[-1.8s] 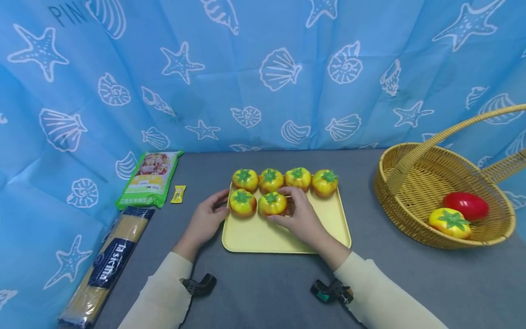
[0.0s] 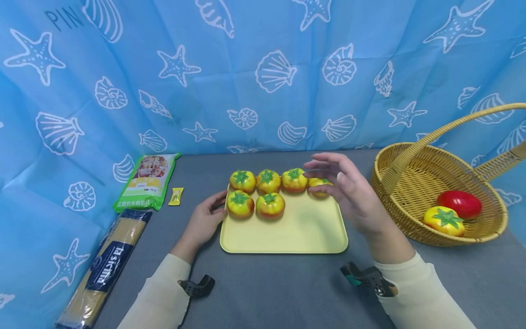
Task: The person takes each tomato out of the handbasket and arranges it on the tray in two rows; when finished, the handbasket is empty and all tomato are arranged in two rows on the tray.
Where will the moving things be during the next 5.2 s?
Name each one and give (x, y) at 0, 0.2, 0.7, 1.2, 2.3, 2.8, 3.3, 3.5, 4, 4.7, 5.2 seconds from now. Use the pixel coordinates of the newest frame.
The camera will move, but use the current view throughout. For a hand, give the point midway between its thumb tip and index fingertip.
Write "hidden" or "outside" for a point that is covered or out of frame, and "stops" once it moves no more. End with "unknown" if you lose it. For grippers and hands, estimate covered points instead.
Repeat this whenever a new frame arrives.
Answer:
yellow-red tomato: (459, 203) (459, 203) (459, 203) (459, 203) (459, 203) (459, 203) (439, 201) (440, 198) (444, 188) (477, 160) (488, 151)
right hand: (328, 165) (334, 164) (388, 156) (479, 141) (486, 149) (466, 165) (438, 182) (431, 188) (447, 178) (489, 149) unknown

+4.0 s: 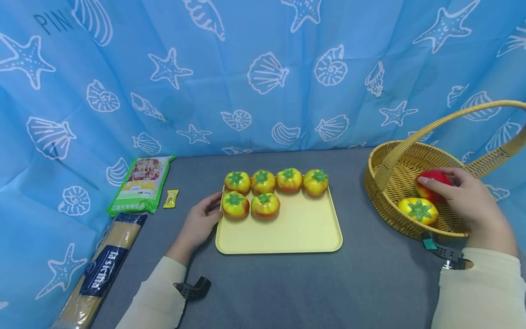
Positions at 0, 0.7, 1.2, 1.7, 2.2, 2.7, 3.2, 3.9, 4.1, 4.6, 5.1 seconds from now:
yellow-red tomato: (434, 185) (464, 157) (474, 148) (487, 135) (421, 140) (354, 156) (319, 174) (299, 194) (296, 197) (293, 205) (291, 206)
right hand: (438, 175) (477, 146) unknown

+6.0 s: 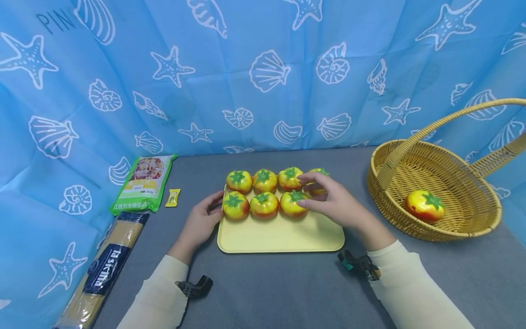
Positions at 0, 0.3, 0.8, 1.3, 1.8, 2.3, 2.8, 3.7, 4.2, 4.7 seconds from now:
yellow-red tomato: (425, 206) (425, 206) (425, 206) (425, 206) (425, 206) (425, 206) (425, 206) (417, 205) (411, 204) (419, 191)
right hand: (304, 191) (311, 181) (318, 172) (341, 177) (389, 186) (447, 176) (466, 173) (418, 185) (408, 199) (419, 185)

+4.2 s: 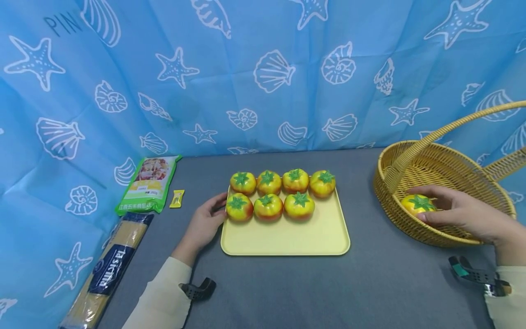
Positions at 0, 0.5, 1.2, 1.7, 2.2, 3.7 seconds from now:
yellow-red tomato: (419, 207) (428, 195) (439, 185) (424, 189) (384, 199) hidden
right hand: (416, 202) (428, 188) (444, 179) (428, 186) (387, 198) unknown

